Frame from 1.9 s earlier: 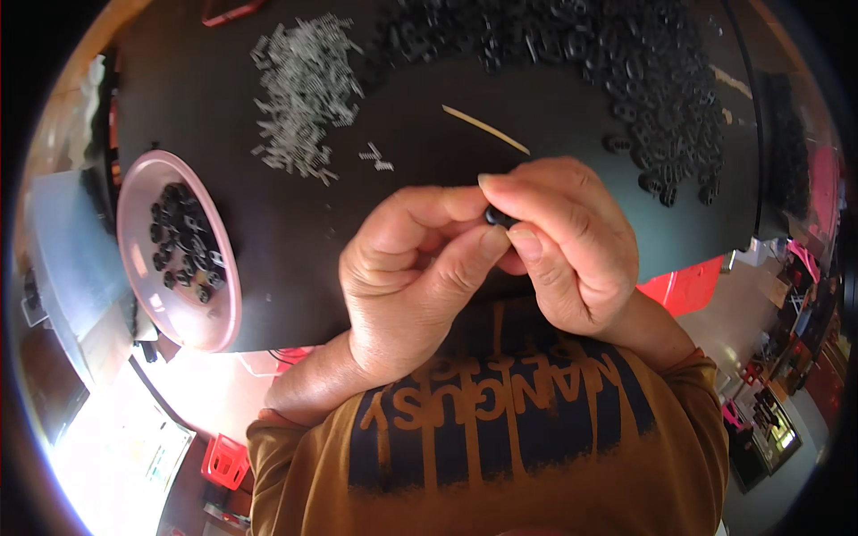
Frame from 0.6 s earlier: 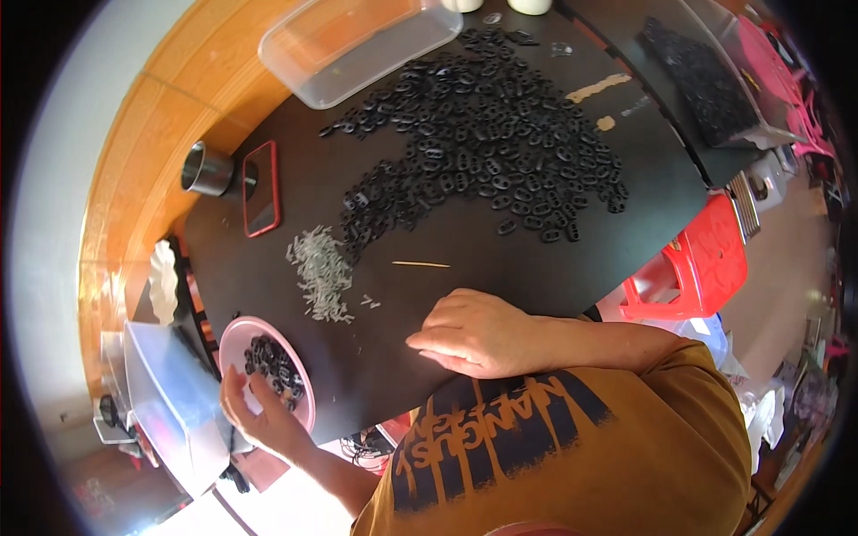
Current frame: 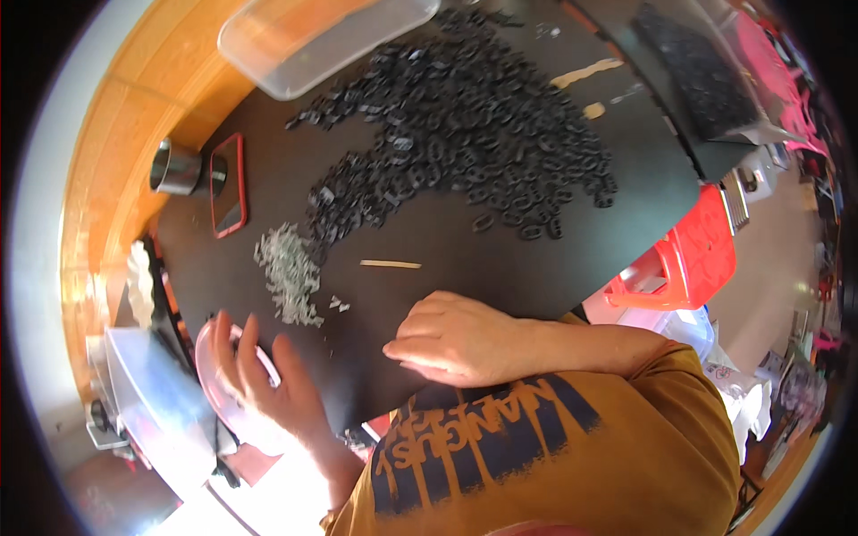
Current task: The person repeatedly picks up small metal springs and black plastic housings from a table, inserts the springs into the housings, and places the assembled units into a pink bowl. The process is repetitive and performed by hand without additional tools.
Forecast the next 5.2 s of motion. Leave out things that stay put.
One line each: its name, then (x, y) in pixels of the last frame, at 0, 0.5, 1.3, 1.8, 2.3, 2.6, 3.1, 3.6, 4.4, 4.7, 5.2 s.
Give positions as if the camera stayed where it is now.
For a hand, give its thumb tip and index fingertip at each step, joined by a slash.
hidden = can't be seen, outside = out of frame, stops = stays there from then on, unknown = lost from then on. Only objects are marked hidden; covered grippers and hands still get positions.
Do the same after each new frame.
black plastic cord lock insert: hidden hidden hidden hidden (365, 223) (377, 236) (401, 262) (433, 295) (441, 301) (405, 316) hidden
left hand: (272, 347)/(244, 326) (356, 298)/(351, 269) (366, 248)/(361, 231) (375, 229)/(368, 215) (368, 228)/(363, 218) (362, 223)/(362, 214) (359, 237)/(366, 216) (419, 302)/(422, 290) (427, 311)/(426, 298) (391, 349)/(393, 323) (349, 380)/(345, 361)
right hand: (414, 368)/(398, 357) (418, 369)/(404, 358) (427, 375)/(415, 367) (431, 370)/(424, 358) (427, 373)/(412, 362) (476, 287)/(466, 263) (644, 158)/(698, 111) (455, 319)/(440, 293) (451, 310)/(447, 304) (422, 327)/(413, 309) (335, 299)/(344, 293)

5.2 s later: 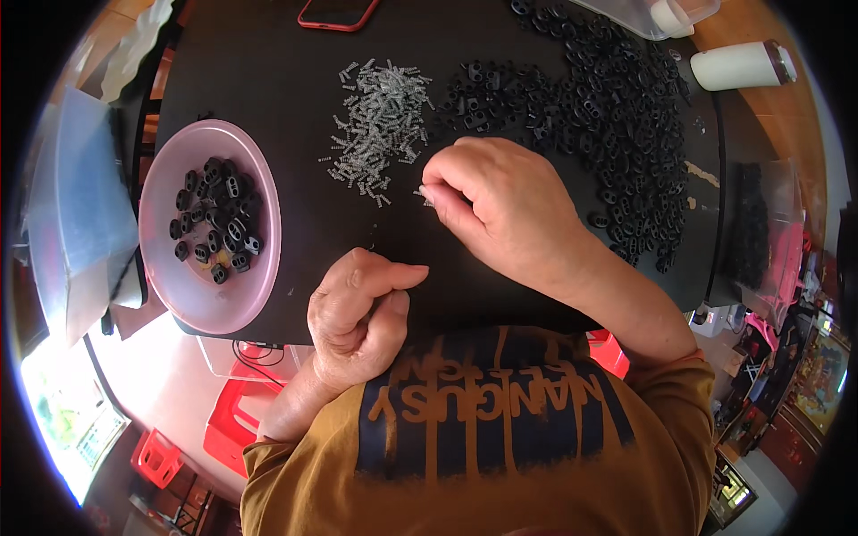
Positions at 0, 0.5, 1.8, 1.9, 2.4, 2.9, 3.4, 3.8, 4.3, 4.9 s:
black plastic cord lock insert: hidden hidden (397, 278) (411, 280) (541, 240) (545, 247) (538, 247) (532, 251) (497, 223) (495, 239)
small metal spring: (425, 196) (428, 183) (638, 168) (654, 168) (570, 250) (560, 252) (551, 253) (549, 255) (512, 228) (507, 243)
left hand: (390, 292)/(419, 272) (396, 291)/(422, 271) (379, 282)/(399, 250) (395, 277)/(418, 251) (529, 249)/(542, 203) (532, 255)/(537, 221) (521, 259)/(540, 225) (514, 261)/(530, 233) (490, 233)/(498, 210) (486, 240)/(491, 220)
right hand: (439, 191)/(453, 191) (440, 179)/(453, 179) (612, 168)/(628, 164) (661, 182)/(677, 180) (588, 260)/(606, 251) (570, 263)/(590, 251) (571, 260)/(581, 251) (566, 259)/(571, 259) (545, 245)/(568, 205) (616, 239)/(664, 218)

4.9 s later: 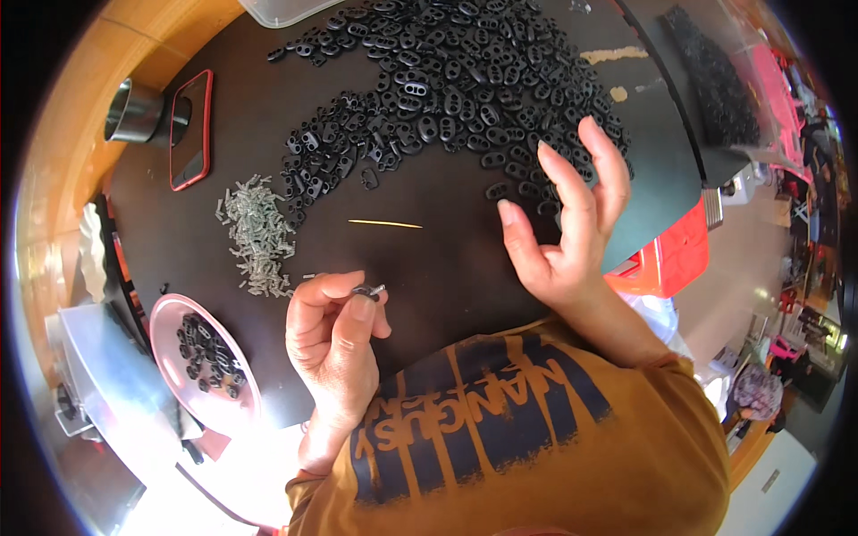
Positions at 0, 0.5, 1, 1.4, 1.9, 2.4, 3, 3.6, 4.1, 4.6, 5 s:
black plastic cord lock insert: (363, 292) (355, 295) (360, 289) (357, 292) (360, 292) (366, 292) (358, 292) (358, 302) (343, 306) (359, 317) (355, 312)
small metal spring: (378, 288) (368, 292) (372, 286) (369, 289) (374, 288) (379, 288) (373, 288) (372, 295) (357, 300) (374, 312) (367, 307)
black oval plastic housing: hidden hidden hidden hidden hidden (481, 151) (455, 181) (402, 248) (390, 277) (398, 283) (370, 286)
left hand: (355, 298)/(351, 278) (350, 302)/(345, 280) (353, 295)/(350, 274) (351, 298)/(344, 276) (356, 296)/(350, 277) (359, 296)/(356, 275) (353, 298)/(348, 276) (354, 312)/(347, 282) (339, 319)/(327, 287) (356, 330)/(344, 298) (348, 324)/(339, 288)
right hand: (518, 202)/(549, 150) (508, 212)/(541, 158) (563, 158)/(674, 138) (487, 278)/(485, 265) (490, 170)/(499, 168) (491, 160)/(502, 159) (325, 8)/(333, 14) (429, 235)/(388, 202) (413, 291)/(374, 264) (415, 295)/(377, 269) (394, 293)/(361, 274)

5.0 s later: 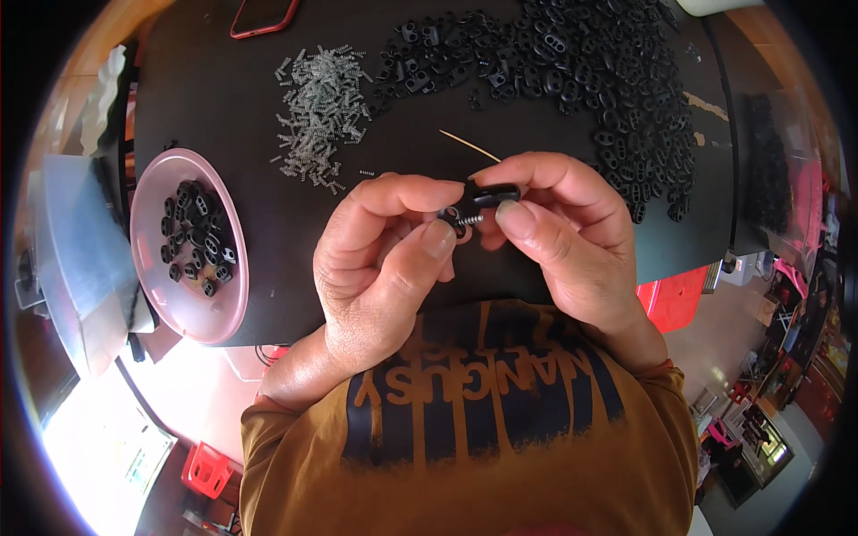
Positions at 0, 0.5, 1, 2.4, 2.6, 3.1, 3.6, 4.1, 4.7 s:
black oval plastic housing: (495, 196) (502, 205) (484, 212) (491, 211) (488, 208) (475, 206) (476, 205) (469, 198) (533, 148)
left hand: (436, 233)/(445, 186) (432, 225)/(441, 182) (433, 222)/(438, 178) (439, 239)/(440, 196) (441, 239)/(442, 196) (447, 242)/(449, 198) (452, 242)/(434, 168) (450, 235)/(438, 167) (445, 220)/(450, 189)
right hand: (520, 214)/(489, 179) (519, 222)/(491, 189) (497, 225)/(470, 187) (516, 218)/(502, 185) (510, 224)/(496, 183) (493, 216)/(489, 179) (486, 233)/(471, 172) (493, 219)/(474, 169) (539, 163)/(543, 134)

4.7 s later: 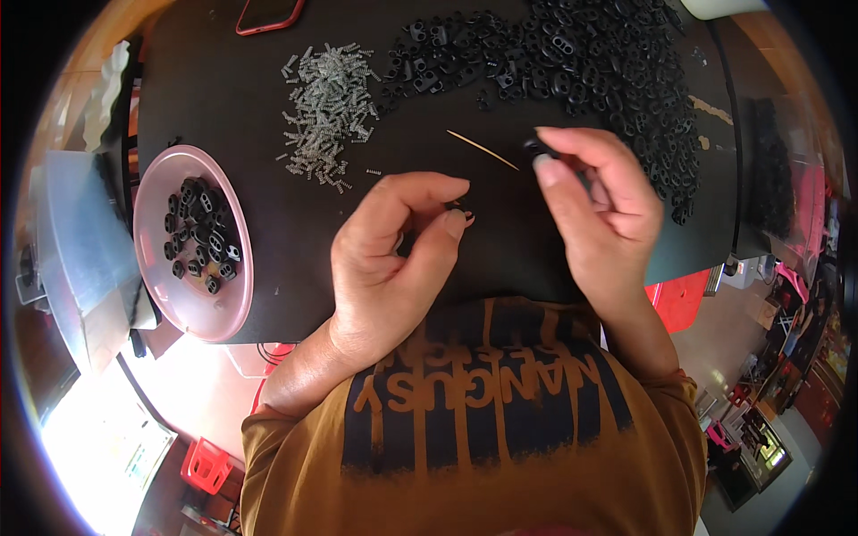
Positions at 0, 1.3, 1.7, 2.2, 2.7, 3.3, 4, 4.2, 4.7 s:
black plastic cord lock insert: (459, 212) (499, 214) stops
small metal spring: hidden hidden hidden hidden hidden hidden (432, 210) (454, 218) (516, 251)
black oval plastic housing: (538, 150) (640, 176) (641, 165) (624, 158) (607, 150) (611, 149) (570, 158) (561, 160) (542, 165)
wooden toothpick: (483, 149) (512, 146) (492, 150) stops
left hand: (449, 220)/(455, 189) (480, 151)/(487, 140) (559, 197)/(577, 179) (585, 181)/(606, 167) (567, 162)/(603, 157) (563, 151)/(596, 159) (415, 228)/(412, 224) (426, 228)/(432, 224) (487, 238)/(504, 248)
right hand: (543, 165)/(548, 136) (673, 191)/(648, 153) (667, 198)/(657, 154) (647, 199)/(641, 148) (621, 192)/(631, 143) (623, 185)/(636, 141) (545, 172)/(545, 154) (553, 173)/(554, 157) (540, 250)/(518, 256)

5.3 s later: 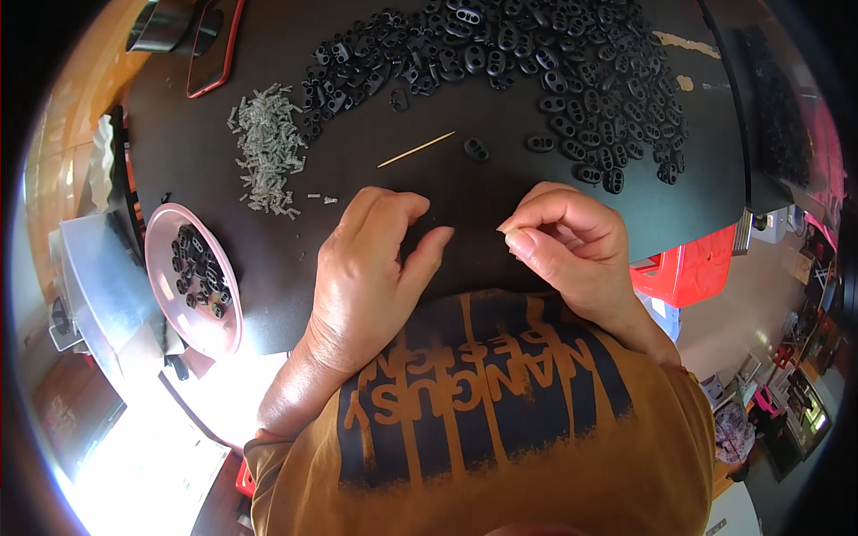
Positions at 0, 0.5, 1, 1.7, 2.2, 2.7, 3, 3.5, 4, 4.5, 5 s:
black plastic cord lock insert: hidden hidden (463, 217) (458, 213) (432, 201) (398, 206) (378, 203) (387, 216) (373, 226) (369, 231) (350, 231)
small metal spring: (501, 230) (503, 212) (494, 218) (460, 211) (442, 208) (410, 203) (390, 200) (405, 211) (392, 221) (388, 226) (368, 221)
black oval plastic housing: (476, 149) (476, 149) (476, 149) (476, 149) (476, 149) (476, 149) (476, 149) (477, 151) (470, 151) (482, 181) (420, 163)
left hand: (433, 235)/(419, 217) (438, 219)/(432, 204) (455, 240)/(456, 191) (448, 234)/(435, 208) (424, 212)/(422, 192) (392, 213)/(386, 196) (369, 208)/(370, 195) (379, 223)/(378, 204) (368, 228)/(368, 213) (365, 241)/(362, 216) (341, 229)/(346, 202)
right hand: (518, 238)/(510, 232) (526, 220)/(512, 212) (528, 215)/(500, 213) (480, 222)/(476, 210) (454, 219)/(451, 197) unknown

